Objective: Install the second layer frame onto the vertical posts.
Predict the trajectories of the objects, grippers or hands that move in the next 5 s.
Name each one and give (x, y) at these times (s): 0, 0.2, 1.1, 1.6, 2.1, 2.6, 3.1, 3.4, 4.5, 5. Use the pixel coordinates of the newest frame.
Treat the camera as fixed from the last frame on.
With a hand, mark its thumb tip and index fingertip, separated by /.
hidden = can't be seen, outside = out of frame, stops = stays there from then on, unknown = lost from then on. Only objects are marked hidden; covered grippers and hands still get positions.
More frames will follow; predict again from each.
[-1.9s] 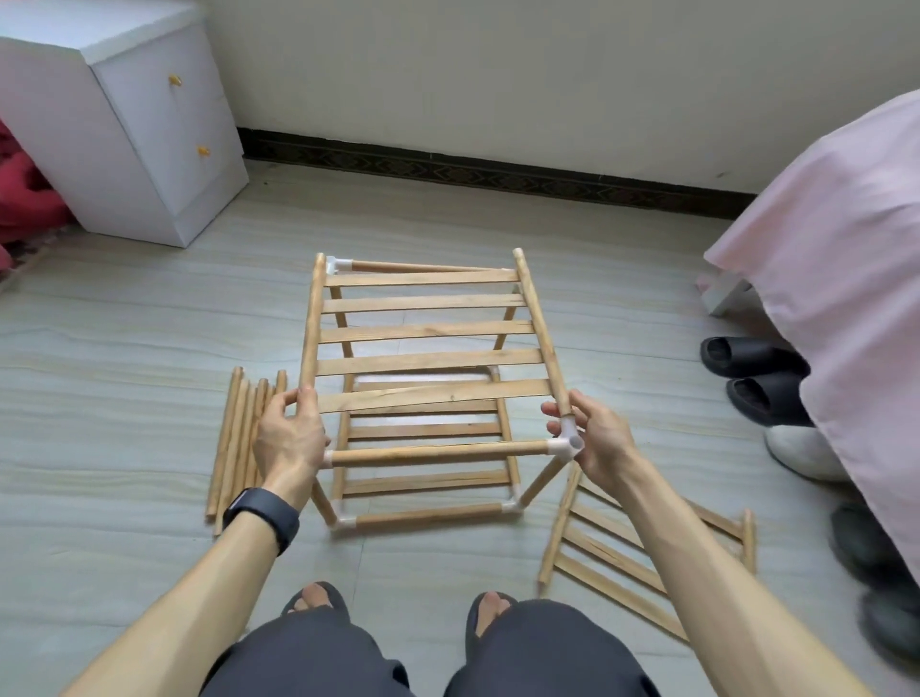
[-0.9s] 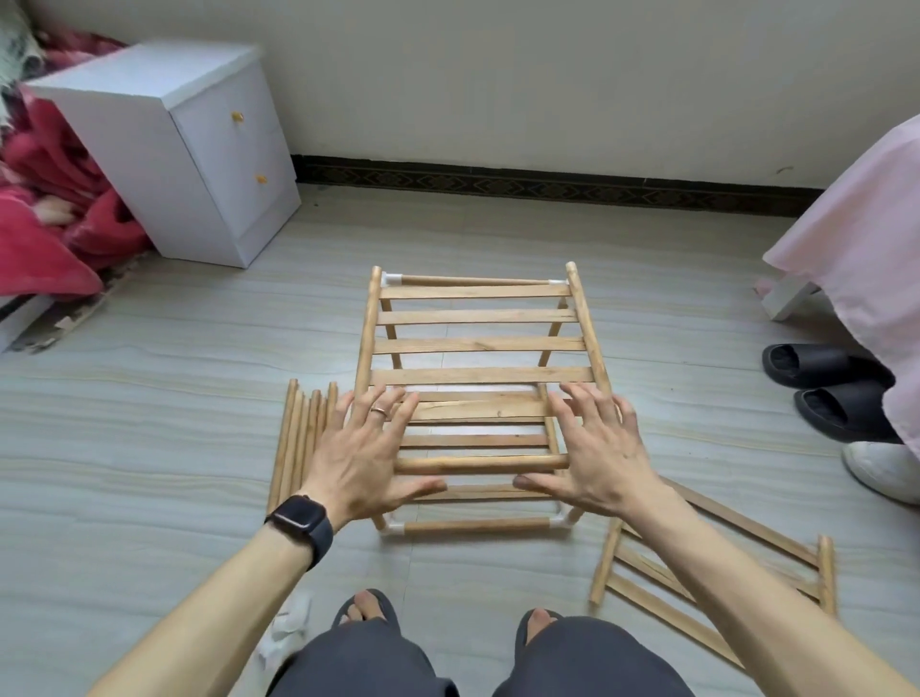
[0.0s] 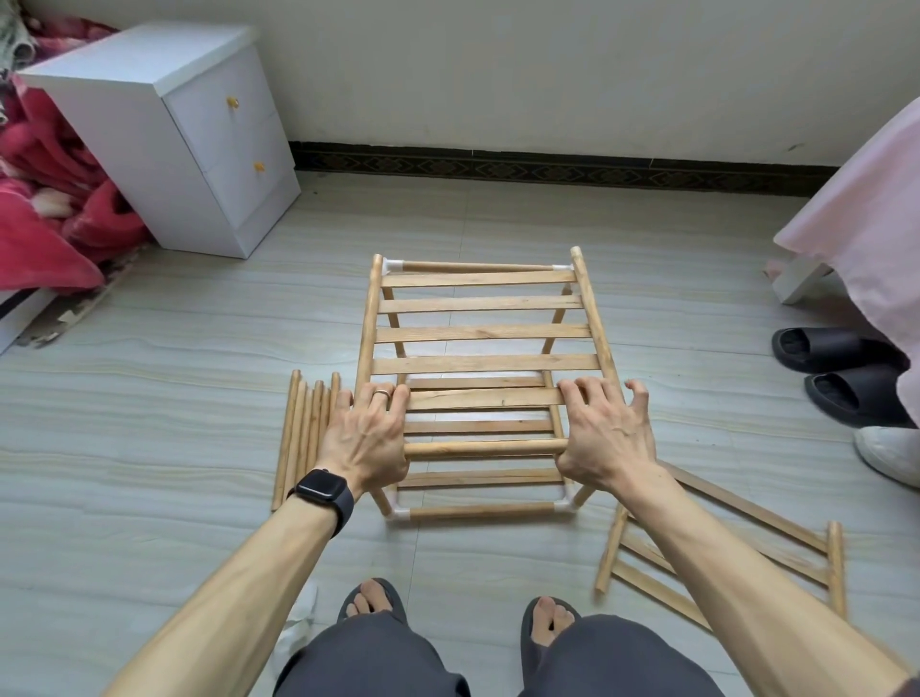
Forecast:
wooden slatted rack: (482, 374) (481, 375) (478, 367) (479, 366) (478, 363) (486, 362) (483, 360) (474, 356) stops
left hand: (382, 451)/(391, 410) (381, 451)/(390, 415) (373, 425)/(385, 397) (379, 362)/(368, 373) (377, 379)/(382, 388) (355, 377)/(313, 389) (398, 394)/(390, 378) (395, 351)/(372, 325) (554, 429)/(539, 413) (557, 433)/(542, 412)
right hand: (573, 451)/(566, 394) (572, 451)/(569, 406) (594, 434)/(578, 394) (589, 368)/(582, 394) (588, 381)/(584, 393) (587, 398)/(575, 419) (520, 413)/(515, 430) (616, 366)/(623, 382) (587, 398)/(592, 421) (577, 403)/(587, 422)

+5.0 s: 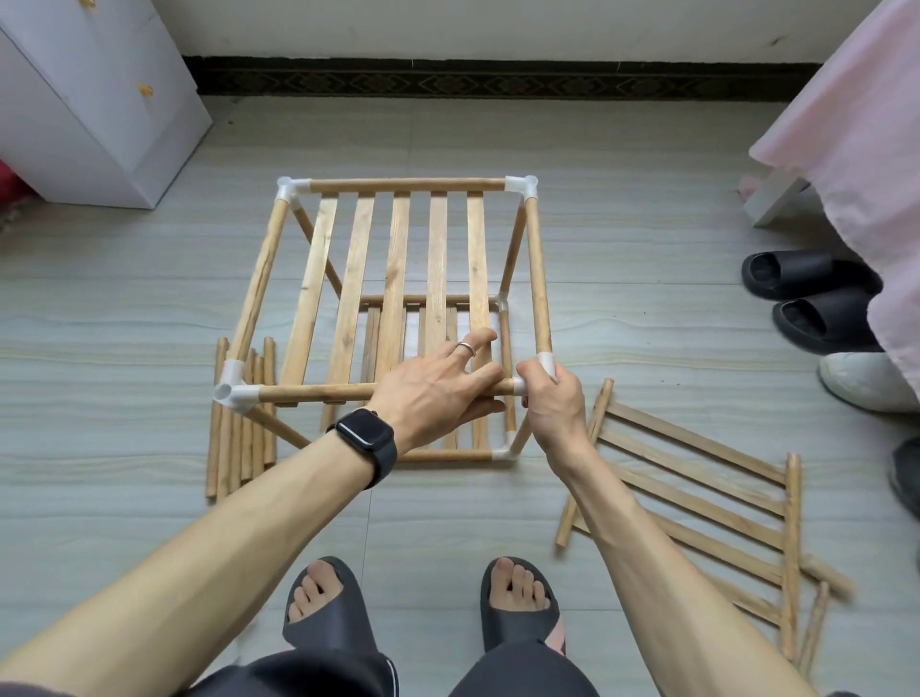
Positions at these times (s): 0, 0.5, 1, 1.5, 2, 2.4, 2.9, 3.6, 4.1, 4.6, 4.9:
wooden slatted rack: (402, 309) (410, 299) (376, 307) (389, 285) (415, 276) (413, 278) (410, 276) (422, 297) stops
left hand: (500, 401)/(485, 376) (453, 407)/(452, 388) (360, 351)/(365, 332) (458, 375)/(433, 371) (472, 406)/(438, 385) (460, 388)/(430, 385) (464, 417)/(443, 370) (313, 369)/(335, 302) (306, 355)/(328, 325) (310, 357)/(336, 328) (310, 348)/(337, 320)
right hand: (524, 364)/(535, 386) (493, 368)/(467, 390) (556, 334)/(556, 346) (499, 355)/(494, 365) (475, 357)/(463, 375) (469, 357)/(456, 375) (479, 357)/(468, 380) (522, 398)/(517, 321) (542, 369)/(526, 328) (547, 370)/(531, 337) (541, 359)/(526, 329)

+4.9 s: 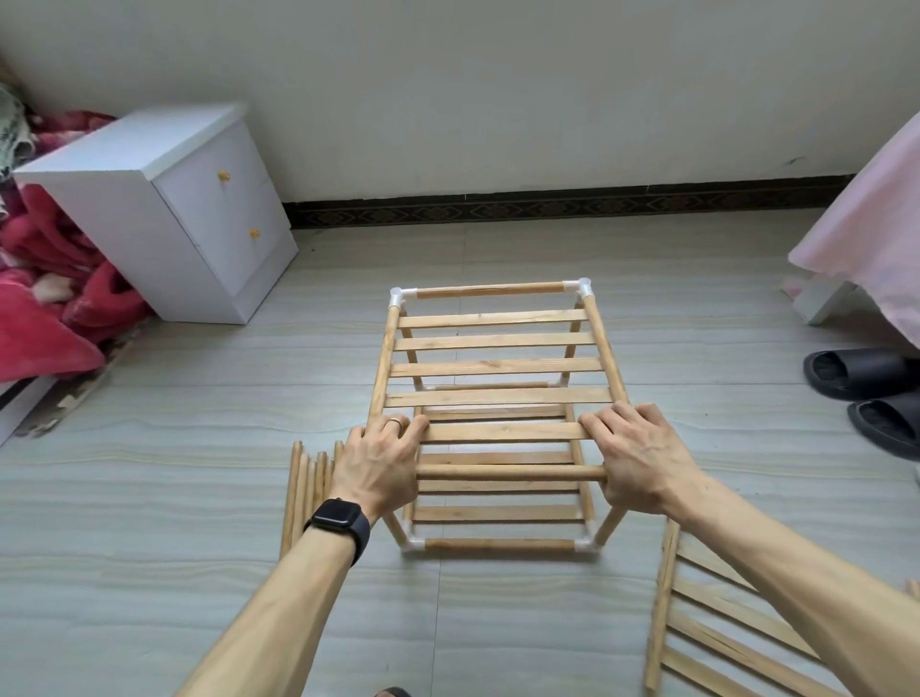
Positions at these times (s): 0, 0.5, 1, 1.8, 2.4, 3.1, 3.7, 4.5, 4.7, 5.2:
wooden slatted rack: (497, 407) (493, 446) (494, 441) (512, 500) (512, 500) (512, 500) (512, 500) (512, 500) (512, 500) (499, 479)
wooden dowel rod: hidden hidden hidden hidden (316, 492) (333, 445) (406, 356) (551, 430) (625, 448) (913, 542)
left hand: (394, 460)/(417, 433) (435, 496)/(420, 439) (414, 452)/(387, 407) (357, 488)/(346, 447) (340, 518)/(323, 510) (312, 453)/(312, 456) (305, 372)/(314, 385) (470, 669)/(474, 556) (469, 617)/(469, 523) (475, 594)/(471, 508)
right hand: (616, 473)/(596, 441) (559, 482)/(562, 432) (556, 440)/(573, 393) (459, 481)/(476, 424) (375, 398)/(389, 353) (378, 417)/(392, 368) (429, 405)/(472, 352) (522, 437)/(525, 465) (604, 448)/(584, 469) (854, 549)/(828, 562)

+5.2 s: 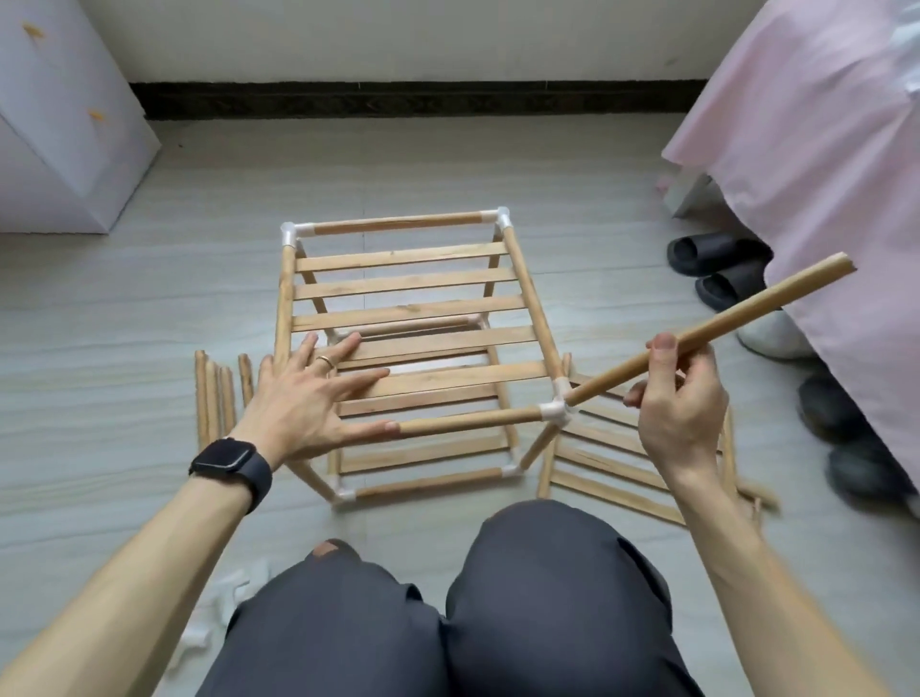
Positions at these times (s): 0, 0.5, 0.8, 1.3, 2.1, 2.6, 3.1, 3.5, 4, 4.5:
wooden dowel rod: (707, 331) (628, 335) (626, 322) (648, 325) (618, 269) stops
wooden dowel rod: (246, 381) (246, 381) (246, 381) (246, 381) (246, 381) (246, 381) (254, 378) (171, 254) (336, 233) (374, 229)
left hand: (390, 423)/(384, 367) (394, 424)/(385, 362) (498, 439)/(510, 336) (499, 424)/(547, 350) (309, 370)/(294, 321) (258, 441)/(246, 422) (288, 434)/(300, 441) (229, 355)/(220, 325) (307, 351)/(285, 301) (326, 318)/(301, 274)
right hand: (666, 331)/(652, 350) (596, 350)/(603, 365) (590, 318)/(587, 329) (580, 324)/(607, 354) (390, 352)/(406, 365) (254, 366)/(251, 354) (256, 368)/(258, 360) (247, 298)/(277, 283) (367, 207)/(352, 231) (381, 251)/(355, 241)

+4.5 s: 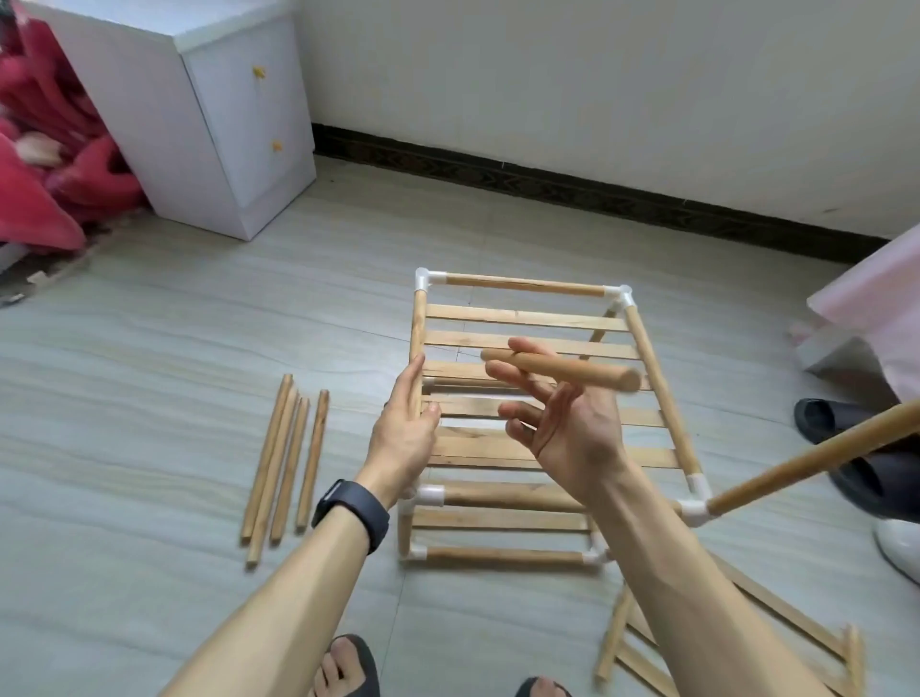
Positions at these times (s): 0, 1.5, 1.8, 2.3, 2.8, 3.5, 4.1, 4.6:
wooden slatted rack: (532, 414) (522, 393) (518, 389) (525, 414) (542, 422) (562, 445) (585, 475) (575, 440)
wooden dowel rod: (819, 458) (819, 458) (819, 458) (819, 458) (819, 458) (819, 458) (819, 458) (800, 426)
wooden dowel rod: (561, 369) (433, 402) (428, 419) (420, 415) (423, 401) (418, 409) (411, 400) (381, 402)
left hand: (434, 402)/(424, 350) (422, 404)/(430, 366) (420, 403)/(424, 362) (361, 305)/(451, 362) (428, 310)/(420, 409) (428, 314)/(445, 413) (437, 306)/(436, 404) (418, 310)/(410, 382)
right hand: (530, 367)/(503, 347) (432, 408)/(433, 427) (406, 434)/(420, 451) (421, 509)/(452, 480) (446, 493)/(458, 499) (446, 506)/(458, 508) (691, 462)/(743, 475) (740, 429)/(753, 463)

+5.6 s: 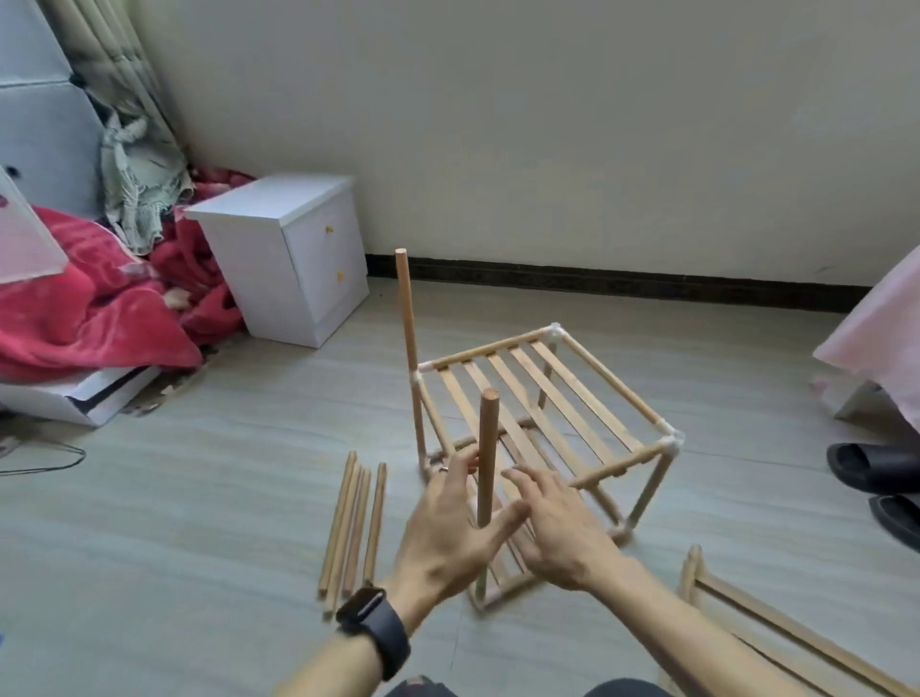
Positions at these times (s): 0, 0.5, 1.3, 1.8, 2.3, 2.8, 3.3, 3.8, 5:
wooden slatted rack: (535, 431) (529, 441) (525, 423) (519, 420) (512, 430) (515, 432) (515, 432) (498, 422) (528, 433)
wooden dowel rod: (487, 457) (410, 414) (386, 321) stops
wooden dowel rod: (375, 525) (375, 525) (375, 525) (376, 512) (345, 473) (506, 436) (585, 446) (549, 437) (479, 450)
left hand: (533, 503)/(502, 449) (421, 445)/(414, 438) (386, 525)/(378, 514) (377, 577)/(382, 569) (316, 419)/(318, 453) (440, 398)/(442, 389) (479, 479)/(471, 446) (476, 476)/(467, 462) (493, 444)/(491, 430)
right hand: (508, 515)/(506, 465) (556, 509)/(557, 493) (451, 466)/(464, 466) (448, 466)/(462, 467) (402, 478)/(434, 459) (505, 408)/(485, 412) (565, 421)/(580, 452) (521, 451)/(546, 471) (518, 508)/(530, 488)

